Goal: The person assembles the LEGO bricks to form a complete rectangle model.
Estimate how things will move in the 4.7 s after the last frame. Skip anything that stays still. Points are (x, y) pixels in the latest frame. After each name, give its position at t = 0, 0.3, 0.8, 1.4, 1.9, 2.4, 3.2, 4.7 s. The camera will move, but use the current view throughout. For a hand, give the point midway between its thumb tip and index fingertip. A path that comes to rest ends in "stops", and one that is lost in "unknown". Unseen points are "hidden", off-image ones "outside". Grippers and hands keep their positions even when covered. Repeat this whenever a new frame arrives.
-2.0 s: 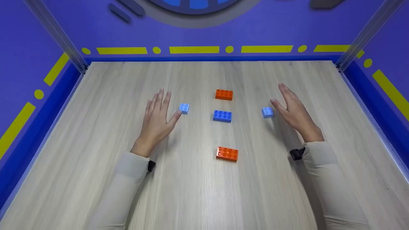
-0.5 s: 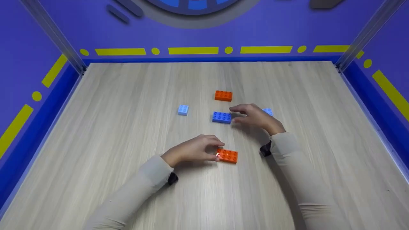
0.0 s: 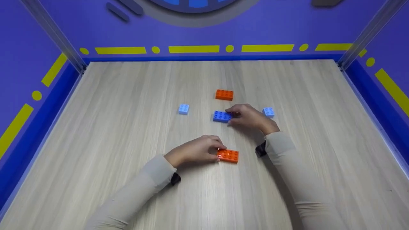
orange 2x4 brick: (228, 156) (227, 156) (226, 155) (225, 152) (220, 147) (216, 142) (214, 137) hidden
blue 2x4 brick: (223, 117) (222, 117) (223, 118) (225, 119) (227, 121) (230, 124) (234, 128) hidden
left hand: (225, 157) (225, 157) (224, 157) (223, 154) (218, 149) (215, 144) (212, 140) unknown
right hand: (228, 120) (228, 120) (229, 121) (231, 122) (233, 124) (237, 126) (241, 131) unknown

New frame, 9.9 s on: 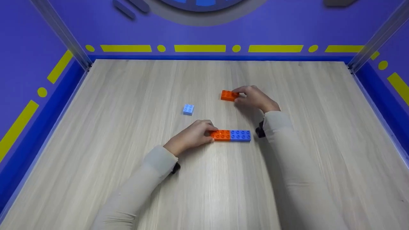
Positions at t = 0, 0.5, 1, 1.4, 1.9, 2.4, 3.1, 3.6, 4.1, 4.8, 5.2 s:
orange 2x4 brick: (230, 96) (230, 97) (231, 99) (231, 102) (232, 105) (233, 107) (233, 111) (233, 113) (233, 117) (231, 122) (232, 125)
right hand: (236, 100) (234, 100) (236, 103) (236, 106) (237, 108) (239, 111) (239, 114) (239, 117) (238, 121) (237, 126) (238, 128)

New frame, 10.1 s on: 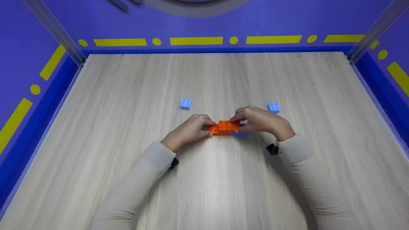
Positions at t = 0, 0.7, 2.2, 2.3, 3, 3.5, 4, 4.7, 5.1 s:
left hand: (217, 132) (217, 132) (217, 132) (217, 132) (209, 118) (202, 113) (196, 111) (191, 107) (190, 108)

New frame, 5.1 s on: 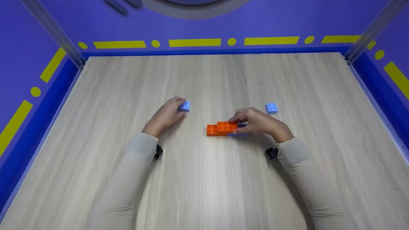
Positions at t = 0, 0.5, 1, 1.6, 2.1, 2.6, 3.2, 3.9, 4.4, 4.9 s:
light blue 2x2 brick: (185, 106) (186, 109) (186, 111) (188, 112) (192, 114) (197, 116) (204, 119) (209, 124) (211, 125) (212, 126)
left hand: (189, 109) (188, 111) (189, 113) (191, 115) (195, 117) (199, 119) (206, 122) (211, 127) (213, 129) (214, 129)

